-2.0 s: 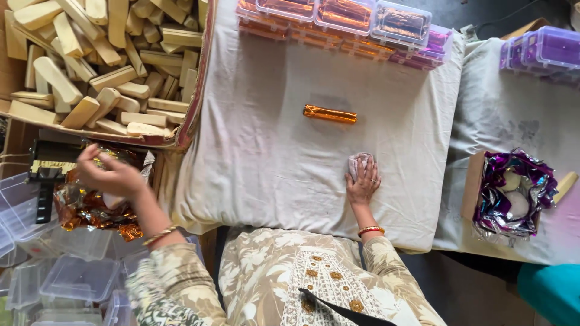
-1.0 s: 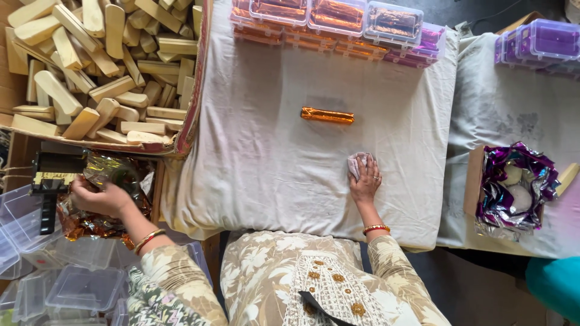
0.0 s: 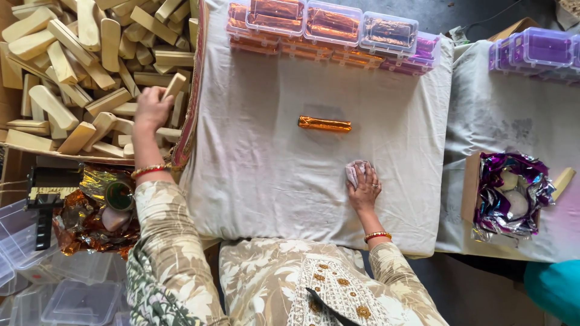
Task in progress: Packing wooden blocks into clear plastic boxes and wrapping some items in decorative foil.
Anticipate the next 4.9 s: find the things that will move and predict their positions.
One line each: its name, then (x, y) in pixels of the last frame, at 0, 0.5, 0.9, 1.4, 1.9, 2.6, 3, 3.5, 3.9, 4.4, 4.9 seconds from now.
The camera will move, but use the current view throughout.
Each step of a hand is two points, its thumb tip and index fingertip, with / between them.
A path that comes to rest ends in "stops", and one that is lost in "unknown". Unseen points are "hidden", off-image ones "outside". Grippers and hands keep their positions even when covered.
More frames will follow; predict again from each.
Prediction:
pale pink wiping cloth: (357, 173) (357, 173) (357, 173) (357, 173) (357, 173) (357, 173) (357, 173) (357, 173) (345, 174) (320, 160) (323, 160)
curved wooden block: (168, 134) (170, 124) (171, 116) (173, 107) (169, 111) (311, 160) (319, 169) (322, 168) (329, 173) (322, 180) (321, 178)
curved wooden block: (172, 89) (185, 102) (175, 95) (165, 99) (158, 99) (312, 149) (309, 157) (304, 154) stops
left hand: (174, 98)/(169, 96) (188, 118)/(175, 112) (188, 110)/(177, 98) (169, 117)/(158, 112) (165, 119)/(151, 104) (307, 164)/(301, 152) (309, 175)/(298, 158) (315, 183)/(319, 167) (325, 184)/(323, 168) (323, 189)/(322, 178) (324, 185)/(325, 173)
right hand: (347, 183)/(356, 165) (348, 183)/(357, 166) (348, 182)/(357, 165) (348, 182)/(357, 164) (348, 183)/(357, 166) (350, 185)/(357, 168) (358, 189)/(356, 169) (359, 188)/(356, 168) (342, 187)/(348, 168) (326, 169)/(321, 155) (325, 169)/(326, 154)

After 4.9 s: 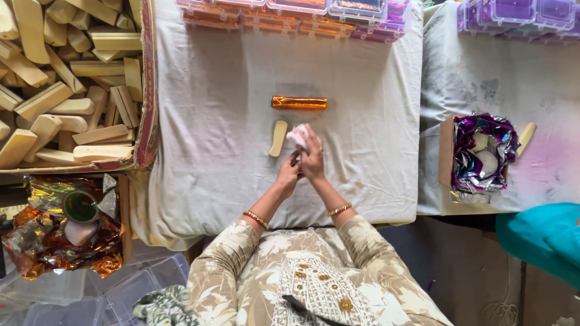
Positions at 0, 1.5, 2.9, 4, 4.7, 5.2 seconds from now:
pale pink wiping cloth: (298, 138) (318, 140) (304, 123) (285, 135) (291, 131) (285, 146)
curved wooden block: (298, 156) (294, 141) (296, 144) (270, 137) (282, 150) (268, 135)
left hand: (302, 162)/(301, 149) (283, 142)/(273, 128) (295, 140)/(289, 125) (272, 134)/(270, 126) (284, 146)/(272, 132) (267, 133)/(263, 124)
right hand: (301, 146)/(301, 130) (314, 140)/(317, 134) (301, 123)/(301, 109) (282, 141)/(281, 122) (286, 133)/(283, 122) (280, 150)/(275, 132)

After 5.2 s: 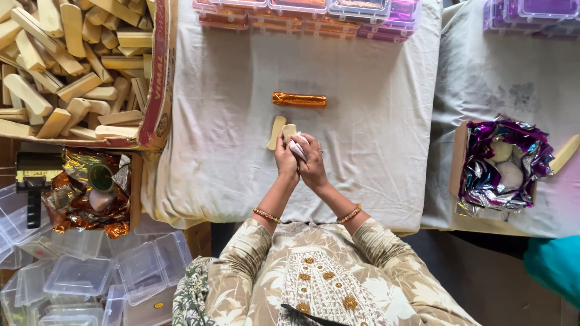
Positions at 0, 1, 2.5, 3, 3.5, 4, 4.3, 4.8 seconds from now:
pale pink wiping cloth: (298, 147) (317, 125) (304, 137) (302, 141) (317, 123) (300, 148) (312, 117) (299, 146)
curved wooden block: (290, 139) (311, 145) (299, 132) (288, 133) (316, 151) (292, 128) (316, 155) (290, 134)
left hand: (288, 136)/(286, 128) (307, 138)/(311, 128) (290, 128)/(294, 120) (285, 126)/(283, 116) (316, 138)/(318, 131) (287, 124)/(282, 110) (318, 139)/(316, 125) (280, 127)/(285, 117)
right hand: (297, 152)/(292, 134) (312, 127)/(316, 109) (301, 143)/(305, 126) (302, 149)/(302, 132) (314, 125)/(313, 114) (300, 156)/(299, 138) (313, 121)/(307, 114) (298, 155)/(297, 136)

